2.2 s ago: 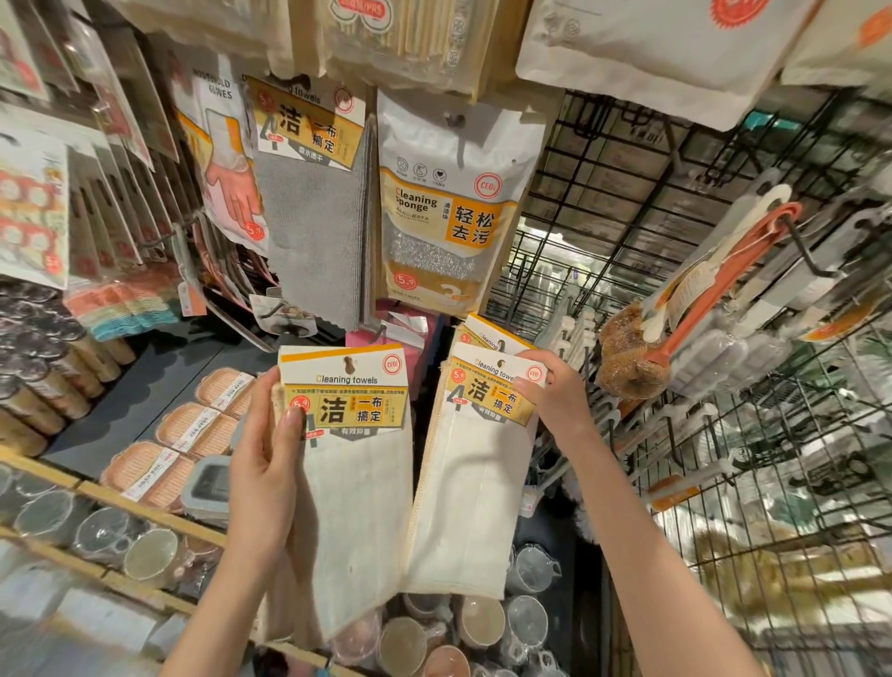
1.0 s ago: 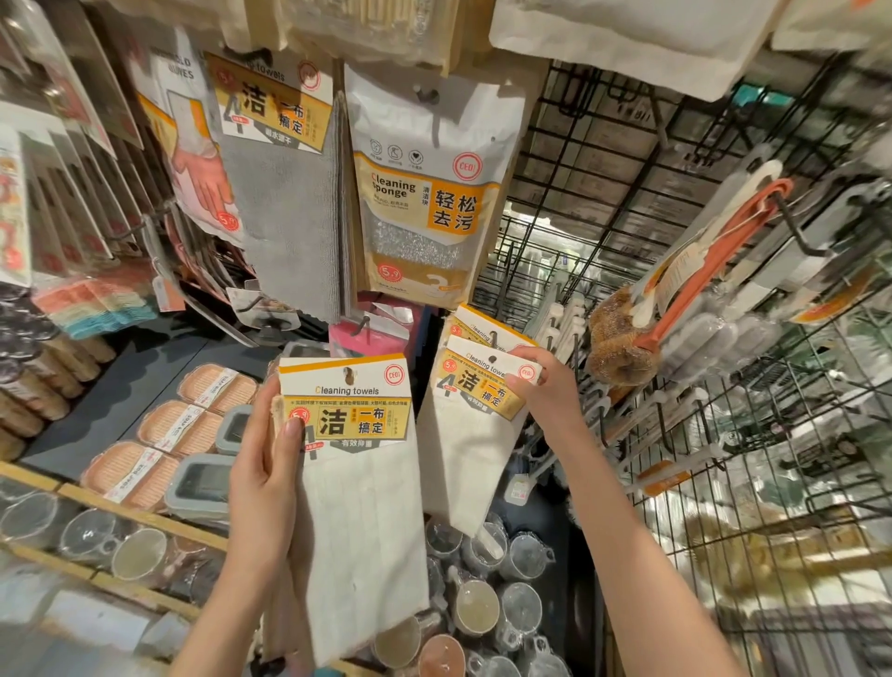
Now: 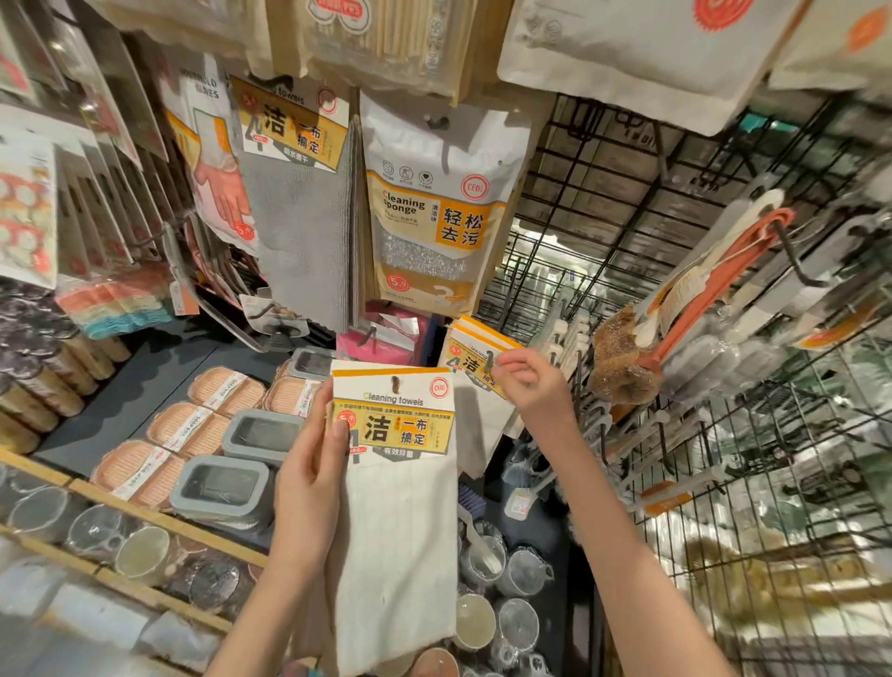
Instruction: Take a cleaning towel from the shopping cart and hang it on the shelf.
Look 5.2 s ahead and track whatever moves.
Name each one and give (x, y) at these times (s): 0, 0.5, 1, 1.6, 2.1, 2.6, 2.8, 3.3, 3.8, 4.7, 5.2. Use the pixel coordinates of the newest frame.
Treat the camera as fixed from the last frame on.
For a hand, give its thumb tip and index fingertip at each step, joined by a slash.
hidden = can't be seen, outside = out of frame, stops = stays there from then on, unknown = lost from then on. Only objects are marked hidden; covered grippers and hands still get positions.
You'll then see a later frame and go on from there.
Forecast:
white cleaning towel pack with orange top edge: (394, 514) (425, 548) (434, 541) (451, 483) (465, 438) (467, 421) (482, 364) (482, 364) (482, 364) hidden hidden
white cleaning towel pack: hidden hidden (363, 492) (329, 497) (320, 505) (351, 509) (381, 508) (423, 527) (420, 502) (475, 429) (466, 425)
left hand: (343, 420)/(331, 375) (376, 441)/(373, 398) (352, 429)/(363, 398) (297, 417)/(292, 377) (281, 420)/(274, 380) (319, 420)/(309, 377) (354, 418)/(347, 376) (398, 437)/(389, 387) (381, 444)/(350, 396) (366, 433)/(352, 394) (368, 409)/(353, 367)
right hand: (495, 369)/(495, 360) (448, 421)/(465, 400) (482, 412)/(503, 394) (505, 392)/(507, 368) (505, 374)/(509, 360) (519, 368)/(520, 356) (501, 360)/(494, 357) (457, 404)/(457, 376) (480, 404)/(472, 386) (504, 378)/(507, 366) (504, 361)/(519, 353)

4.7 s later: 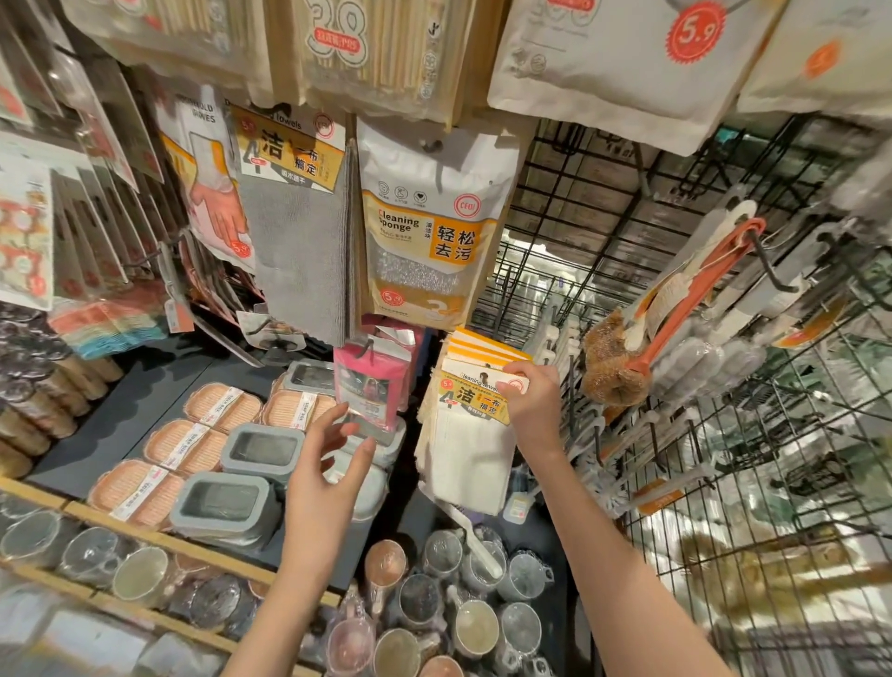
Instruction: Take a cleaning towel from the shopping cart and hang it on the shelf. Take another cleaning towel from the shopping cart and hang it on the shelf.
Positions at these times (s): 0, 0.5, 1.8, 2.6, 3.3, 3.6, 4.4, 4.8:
left hand: (370, 444)/(355, 407) (372, 421)/(356, 380) unknown

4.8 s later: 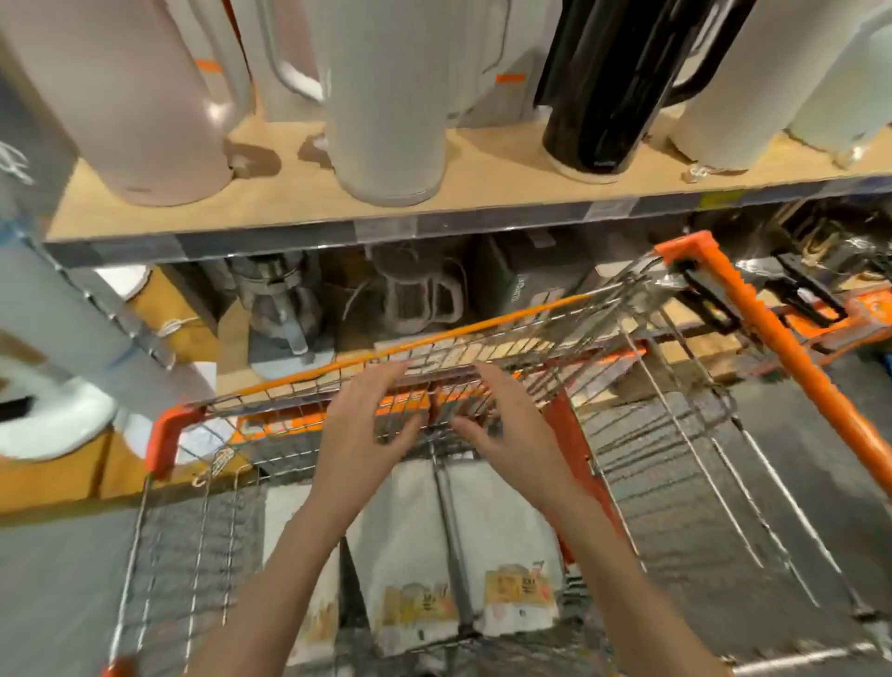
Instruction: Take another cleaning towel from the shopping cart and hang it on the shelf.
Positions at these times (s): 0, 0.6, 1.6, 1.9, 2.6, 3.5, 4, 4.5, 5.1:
white cleaning towel pack: (300, 565) (300, 565) (299, 570) (288, 544) (403, 544) (391, 554) (392, 555) (384, 558) (377, 566)
stack of white cleaning towel packs: (401, 551) (401, 551) (401, 551) (401, 551) (401, 551) (344, 526) (344, 529) (411, 510) (404, 512)
left hand: (421, 416)/(410, 363) (320, 551)/(297, 512) (281, 560)/(266, 552) (269, 532)/(259, 521) (384, 548)/(366, 521) (392, 556)/(384, 543) (396, 557)/(371, 553) (387, 563)/(372, 548) (380, 571)/(365, 551)
right hand: (451, 415)/(473, 356) (351, 528)/(362, 480) (303, 566)/(325, 524) (308, 531)/(322, 492) (419, 535)/(427, 506) (406, 559)/(421, 532) (399, 562)/(415, 536) (399, 568)/(414, 533) (395, 574)/(405, 540)

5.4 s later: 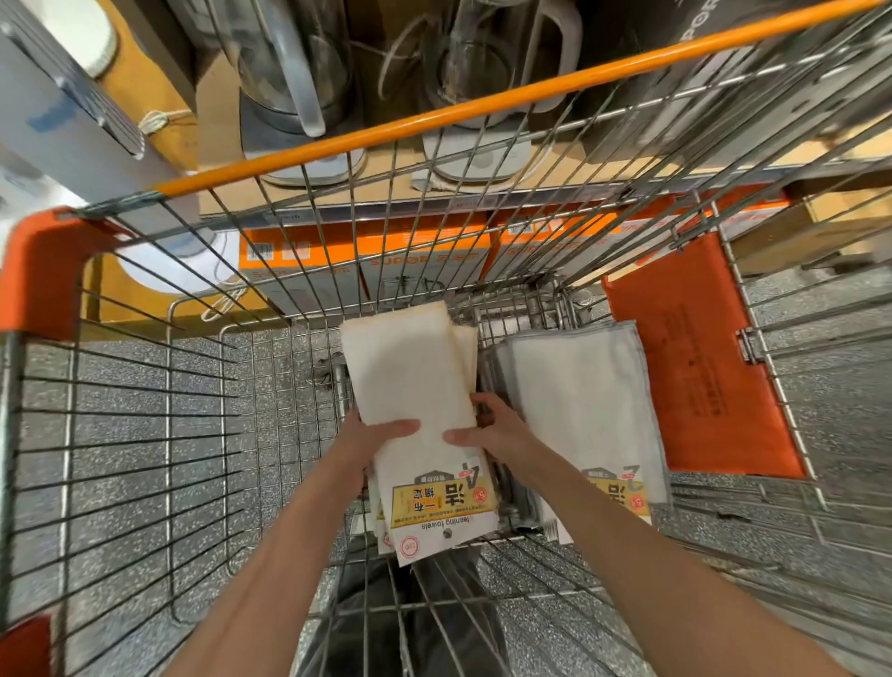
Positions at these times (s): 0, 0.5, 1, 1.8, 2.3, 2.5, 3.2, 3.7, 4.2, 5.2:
white cleaning towel pack: (422, 429) (419, 429) (427, 435) (412, 433) (474, 396) (553, 372) hidden hidden hidden hidden
stack of white cleaning towel packs: (467, 373) (474, 377) (473, 381) (500, 373) outside hidden hidden hidden hidden hidden
left hand: (424, 426)/(404, 403) (420, 418)/(392, 398) (423, 428)/(392, 407) (406, 428)/(389, 407) (476, 382)/(439, 346) (562, 342)/(491, 296) unknown
right hand: (442, 439)/(462, 400) (441, 438)/(460, 413) (446, 440)/(475, 403) (449, 414)/(476, 389) (522, 378)/(537, 338) (616, 363)/(624, 297) unknown

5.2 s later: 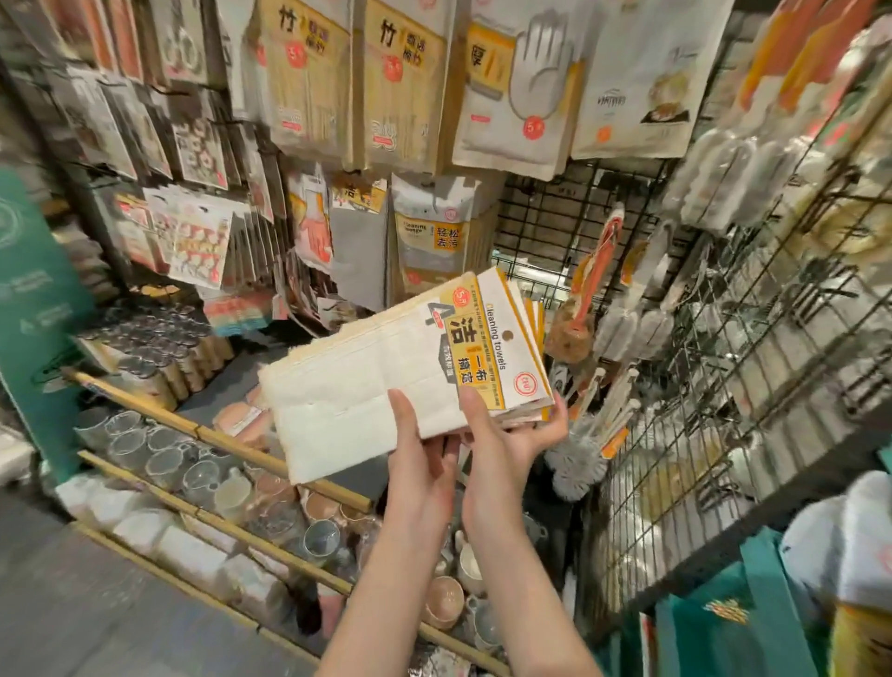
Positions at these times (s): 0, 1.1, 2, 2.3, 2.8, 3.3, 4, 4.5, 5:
white cleaning towel pack: (404, 380) (431, 376) (458, 367) (463, 372) (447, 386) (396, 379) (403, 400) (440, 406) (443, 384)
white cleaning towel pack: hidden hidden (422, 307) (425, 304) (408, 324) (367, 329) (364, 368) (348, 368) (343, 371)
stack of white cleaning towel packs: (527, 356) (384, 384) (396, 396) (397, 393) (383, 410) (342, 405) (334, 403) (303, 399) (300, 378)
left hand: (401, 387)/(437, 382) (437, 339)/(422, 290) (432, 312)/(430, 289) (441, 318)/(437, 293) (425, 334)/(426, 321) (374, 326)/(388, 322) (363, 333)/(361, 318) (335, 322)/(329, 304) (327, 330)/(322, 312)
right hand: (460, 395)/(549, 387) (486, 322)/(534, 304) (522, 319)/(515, 311) (532, 326)/(532, 325) (504, 326)/(519, 320) (459, 321)/(465, 309) (465, 345)/(472, 342) (484, 354)/(503, 345) (474, 349)/(488, 343)

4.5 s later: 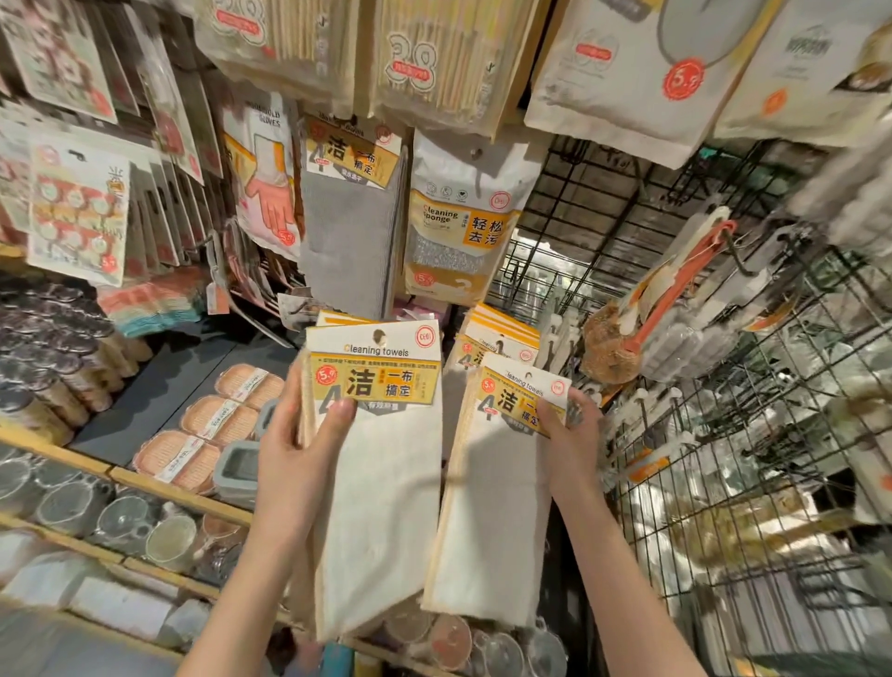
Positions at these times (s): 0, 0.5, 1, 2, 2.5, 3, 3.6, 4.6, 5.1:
white cleaning towel pack: (495, 491) (480, 439) (490, 427) (493, 400) (490, 348) (490, 348) (490, 348) hidden hidden
white cleaning towel pack: (376, 475) (365, 475) (386, 474) (402, 486) (421, 513) (426, 523) (430, 503) (479, 426) (479, 415)
stack of white cleaning towel packs: (309, 544) (297, 498) (320, 477) (333, 501) (356, 459) (362, 449) (364, 465) (361, 473) (377, 463)
left hand: (349, 399)/(330, 357) (335, 409)/(315, 365) (358, 411)/(343, 372) (377, 423)/(360, 380) (401, 439)/(370, 390) (375, 434)/(347, 386) (367, 427)/(335, 378) (337, 410)/(309, 362) (352, 404)/(322, 355)
right hand: (540, 403)/(563, 389) (509, 380)/(528, 373) (516, 369)/(531, 362) (516, 368)/(543, 368) (488, 372)/(473, 365) (478, 409)/(503, 378) (488, 394)/(512, 366) (511, 375)/(529, 355) (509, 373)/(540, 362)

